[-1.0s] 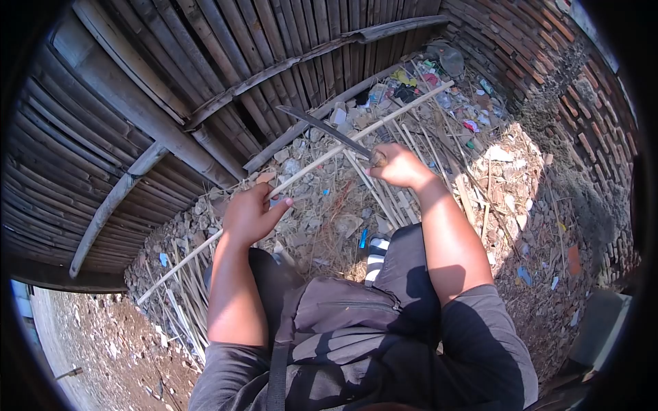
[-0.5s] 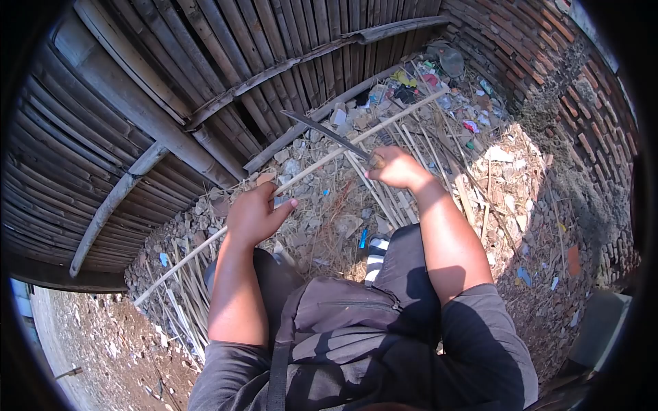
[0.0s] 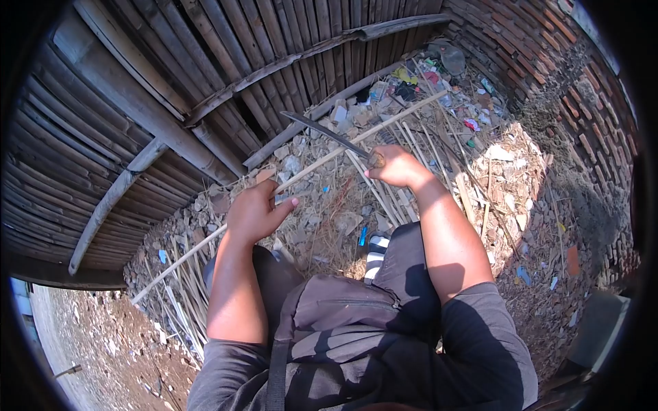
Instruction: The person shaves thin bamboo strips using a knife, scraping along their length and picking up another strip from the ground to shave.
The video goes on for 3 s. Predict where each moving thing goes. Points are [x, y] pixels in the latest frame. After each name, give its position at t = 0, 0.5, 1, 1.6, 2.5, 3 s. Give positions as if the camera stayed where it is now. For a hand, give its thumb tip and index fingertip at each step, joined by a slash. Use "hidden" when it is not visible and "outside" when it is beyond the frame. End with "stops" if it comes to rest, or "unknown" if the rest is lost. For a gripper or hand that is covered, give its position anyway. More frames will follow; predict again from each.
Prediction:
long thin bamboo strip: [298, 177] [293, 189] [293, 194] [292, 197] [307, 161] [304, 154]
long dark-bladed knife: [335, 138] [325, 151] [324, 155] [320, 164] [324, 118] [327, 110]
left hand: [296, 202]/[271, 203] [300, 206]/[278, 201] [302, 208]/[282, 196] [304, 210]/[285, 198] [294, 195]/[278, 197] [290, 194]/[278, 197]
right hand: [366, 175]/[375, 150] [361, 184]/[365, 164] [358, 187]/[362, 166] [355, 192]/[356, 170] [369, 156]/[372, 141] [366, 155]/[371, 138]

